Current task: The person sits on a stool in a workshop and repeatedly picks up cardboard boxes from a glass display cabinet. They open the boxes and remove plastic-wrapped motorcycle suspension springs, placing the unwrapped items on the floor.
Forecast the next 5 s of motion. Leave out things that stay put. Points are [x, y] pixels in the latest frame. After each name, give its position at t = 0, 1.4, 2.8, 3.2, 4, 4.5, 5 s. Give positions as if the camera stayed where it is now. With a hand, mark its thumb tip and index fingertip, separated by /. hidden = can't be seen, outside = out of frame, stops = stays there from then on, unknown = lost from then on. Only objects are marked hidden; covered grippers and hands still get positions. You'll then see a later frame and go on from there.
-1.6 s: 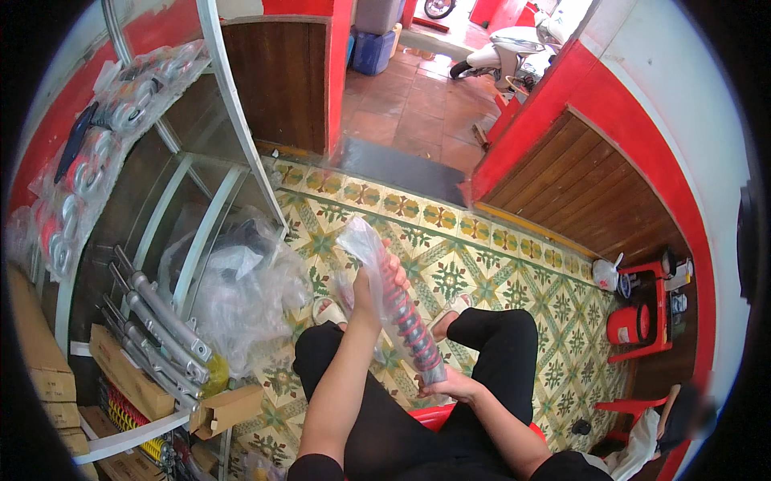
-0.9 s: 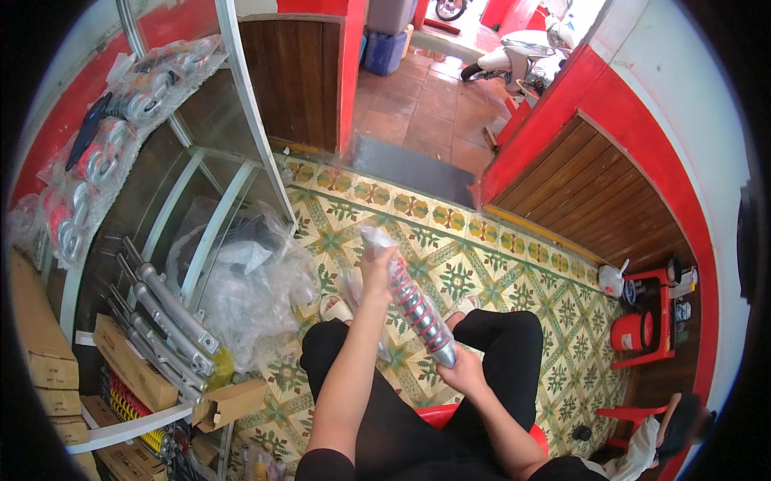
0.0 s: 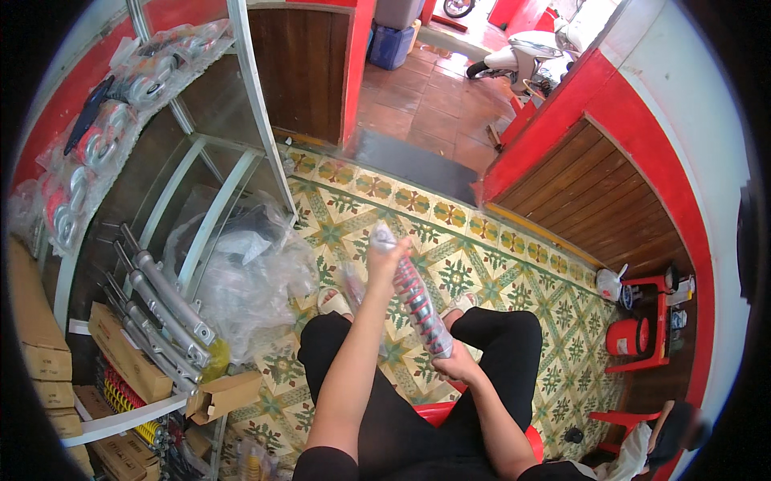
plastic-wrapped red suspension spring: [416, 298] [408, 325] [367, 307] [370, 306] [407, 316] stops
left hand: [404, 240]/[399, 239] [397, 239]/[395, 234] [477, 316]/[478, 308] [476, 318]/[477, 306] [443, 274]/[437, 273] [417, 290]/[411, 293] [440, 274]/[434, 276]
right hand: [433, 363]/[434, 349] [415, 369]/[418, 359] [377, 344]/[388, 334] [383, 352]/[390, 333] [471, 288]/[472, 268] [448, 304]/[446, 287] [455, 311]/[454, 292]

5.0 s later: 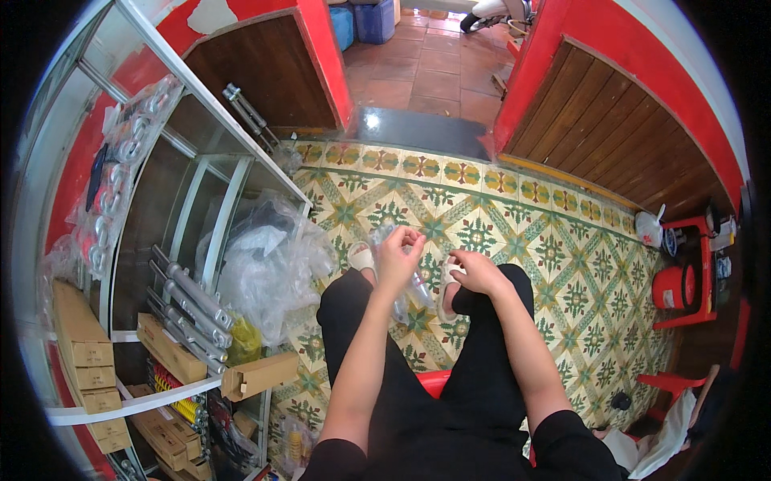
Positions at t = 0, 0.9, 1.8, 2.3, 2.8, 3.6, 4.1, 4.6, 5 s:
long brown cardboard box: [107, 433] [107, 433] [107, 433] [107, 433] [107, 433] [107, 433] [88, 432] [114, 440] [117, 427]
left hand: [420, 237]/[415, 240] [381, 224]/[380, 230] [382, 224]/[381, 229] [376, 251]/[374, 250] [386, 277]/[379, 280] [129, 431]/[95, 427] [133, 440]/[103, 429] [140, 463]/[132, 431] [130, 434]/[130, 420]
right hand: [453, 273]/[451, 253] [433, 278]/[430, 259] [421, 279]/[415, 261] [458, 263]/[454, 247] [461, 261]/[460, 246] [465, 255]/[460, 236] [462, 231]/[462, 227] [466, 258]/[463, 239] [458, 265]/[457, 248]

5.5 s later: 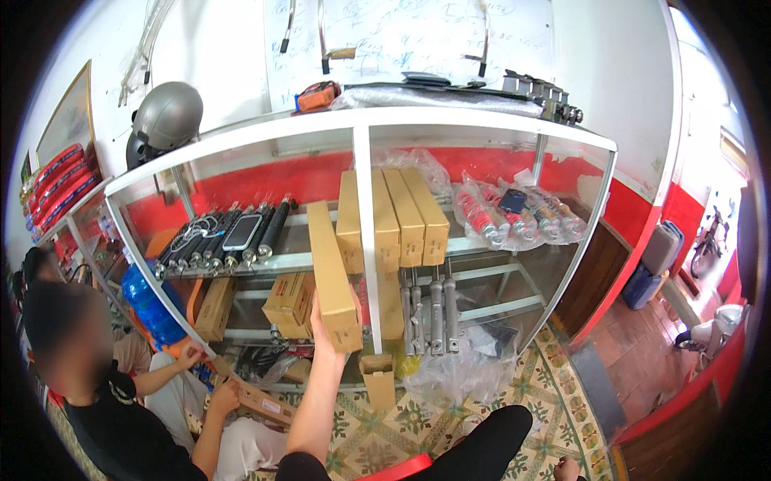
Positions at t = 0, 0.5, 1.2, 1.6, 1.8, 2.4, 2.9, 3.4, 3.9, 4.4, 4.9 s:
long brown cardboard box: [333, 277] [335, 307] [487, 343] [565, 393] [569, 407] [544, 410] [587, 418] [597, 418] [601, 419] [600, 416] [591, 410]
left hand: [318, 293]/[341, 284] [327, 331]/[353, 323] [454, 419]/[459, 387] [512, 455]/[517, 402] [504, 453]/[515, 404] [515, 439]/[522, 404] [563, 417]/[567, 365] [574, 409]/[579, 373] [575, 419]/[579, 382] [575, 413]/[578, 375] [566, 402]/[567, 364]
right hand: [553, 465]/[560, 457] [553, 466]/[558, 457] [519, 439]/[527, 377] [537, 437]/[564, 411] [529, 451]/[550, 425] [539, 441]/[572, 401] [571, 426]/[610, 389] [580, 430]/[621, 387] [587, 429]/[615, 398] [590, 426]/[610, 402] [580, 420]/[603, 395]

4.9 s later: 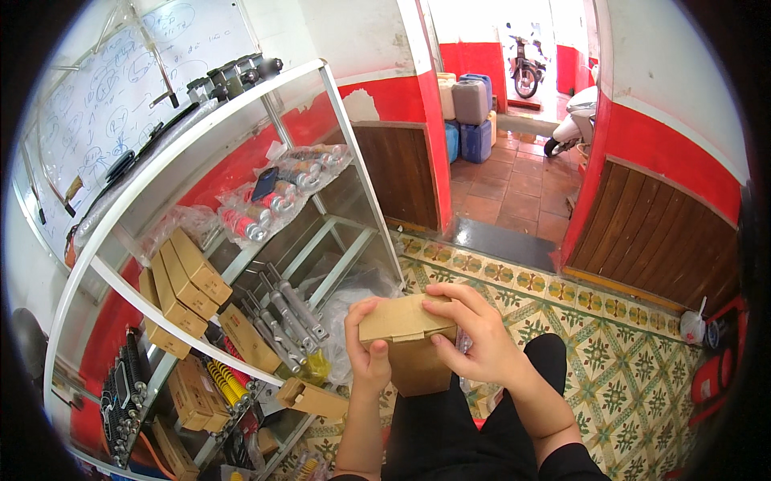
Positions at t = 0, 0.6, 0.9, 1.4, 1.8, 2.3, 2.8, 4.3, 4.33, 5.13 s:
long brown cardboard box: [412, 342] [413, 344] [412, 344] [410, 347] [406, 347] [399, 349] [391, 352] [408, 361] [411, 361] [405, 349]
pair of plastic-wrapped red suspension springs: hidden hidden hidden hidden hidden hidden hidden [408, 340] [411, 340] [400, 325]
left hand: [382, 347]/[372, 302] [385, 350]/[374, 303] [393, 360]/[375, 301] [389, 358]/[369, 303] [392, 370]/[362, 299] [374, 362]/[348, 296] [372, 365]/[348, 298] [393, 346]/[381, 316] [392, 345]/[384, 314] [350, 336]/[370, 310]
right hand: [434, 342]/[432, 305] [434, 346]/[432, 311] [425, 358]/[432, 309] [435, 347]/[433, 313] [444, 348]/[429, 329] [429, 344]/[414, 336] [411, 347]/[416, 337] [421, 309]/[418, 259] [424, 320]/[415, 261] [457, 313]/[421, 263]

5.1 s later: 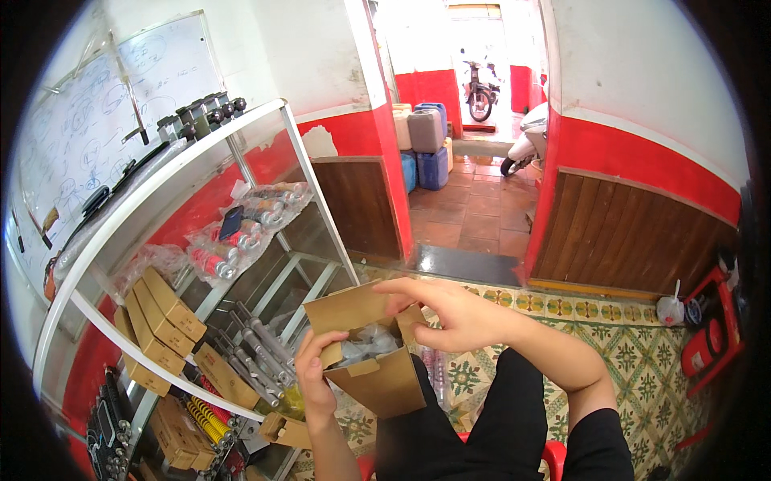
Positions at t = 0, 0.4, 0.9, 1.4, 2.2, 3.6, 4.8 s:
long brown cardboard box: [376, 367] [360, 370] [377, 388] [364, 332] [392, 318] [488, 405] [378, 461]
pair of plastic-wrapped red suspension springs: [369, 345] [351, 347] hidden hidden hidden hidden [513, 413]
left hand: [324, 358]/[340, 335] [320, 357]/[293, 330] [309, 383]/[296, 336] [311, 393]/[277, 351] [381, 393]/[355, 361] [488, 397]/[473, 396] [327, 470]/[329, 446]
right hand: [420, 329]/[382, 287] [397, 334]/[364, 314] [365, 380]/[327, 370] [352, 415]/[302, 379] [376, 381]/[335, 356] [553, 378]/[541, 373] [565, 368]/[560, 362]

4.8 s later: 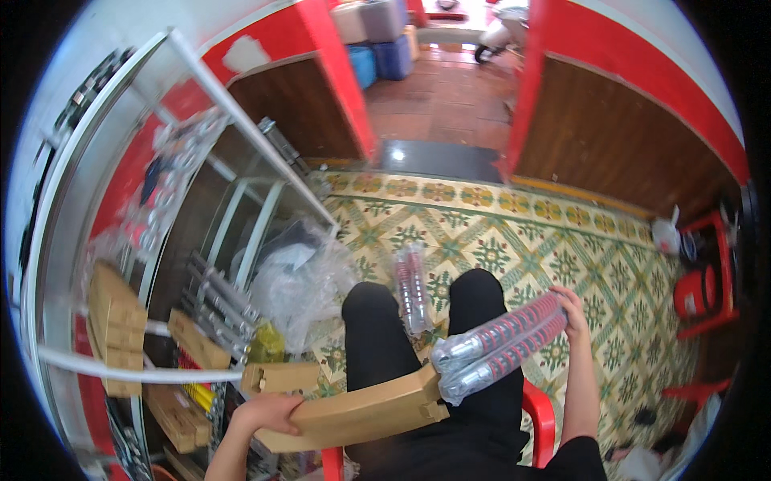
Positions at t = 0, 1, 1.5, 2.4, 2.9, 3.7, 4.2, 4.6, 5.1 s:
long brown cardboard box: [352, 416] [295, 378] [288, 369] [291, 331] [302, 380] [297, 378] stops
pair of plastic-wrapped red suspension springs: [500, 346] [527, 324] [535, 318] [544, 330] [536, 325] [528, 322] [529, 322] [524, 332] [501, 343]
left hand: [300, 435]/[299, 404] [308, 390]/[295, 384] [282, 376]/[279, 389] [297, 325]/[285, 333] [307, 391]/[294, 391] [280, 393]/[286, 392] [277, 395]/[281, 394] [275, 398]/[282, 399] [246, 358]/[233, 346]
right hand: [558, 297]/[553, 288] [571, 279]/[566, 272] [577, 273]/[571, 266] [579, 279]/[575, 274] [574, 277]/[570, 271] [576, 282]/[571, 273] [578, 280]/[573, 272] [575, 286]/[572, 278] [555, 286]/[553, 280]

